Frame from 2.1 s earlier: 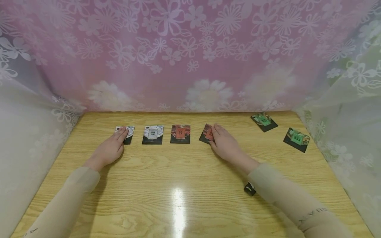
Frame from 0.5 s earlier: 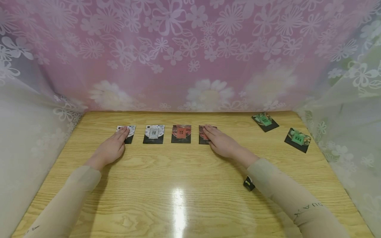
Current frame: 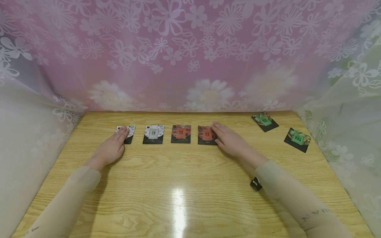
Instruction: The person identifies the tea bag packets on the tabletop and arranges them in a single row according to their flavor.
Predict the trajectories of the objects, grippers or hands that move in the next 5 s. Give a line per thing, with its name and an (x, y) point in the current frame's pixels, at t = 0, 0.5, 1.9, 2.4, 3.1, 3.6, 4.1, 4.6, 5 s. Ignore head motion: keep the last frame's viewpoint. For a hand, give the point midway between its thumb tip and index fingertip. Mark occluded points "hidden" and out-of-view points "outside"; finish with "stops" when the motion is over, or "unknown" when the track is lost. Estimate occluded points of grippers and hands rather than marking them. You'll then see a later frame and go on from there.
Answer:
green and black tea bag packet: (266, 122) (266, 122) (265, 123) (262, 124) (254, 128) (244, 133) (236, 135) (234, 136) (233, 137)
right hand: (217, 132) (242, 126) (265, 122) (262, 123) (253, 126) (244, 131) (236, 134) unknown

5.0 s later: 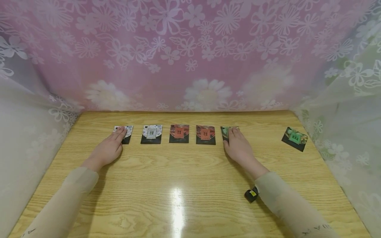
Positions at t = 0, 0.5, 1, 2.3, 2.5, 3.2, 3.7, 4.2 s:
green and black tea bag packet: (295, 139) (295, 139) (295, 139) (295, 139) (294, 139) (283, 135) (274, 134) (266, 134)
right hand: (231, 134) (231, 133) (243, 126) (295, 134) (295, 134) (283, 132) (272, 132) (265, 133)

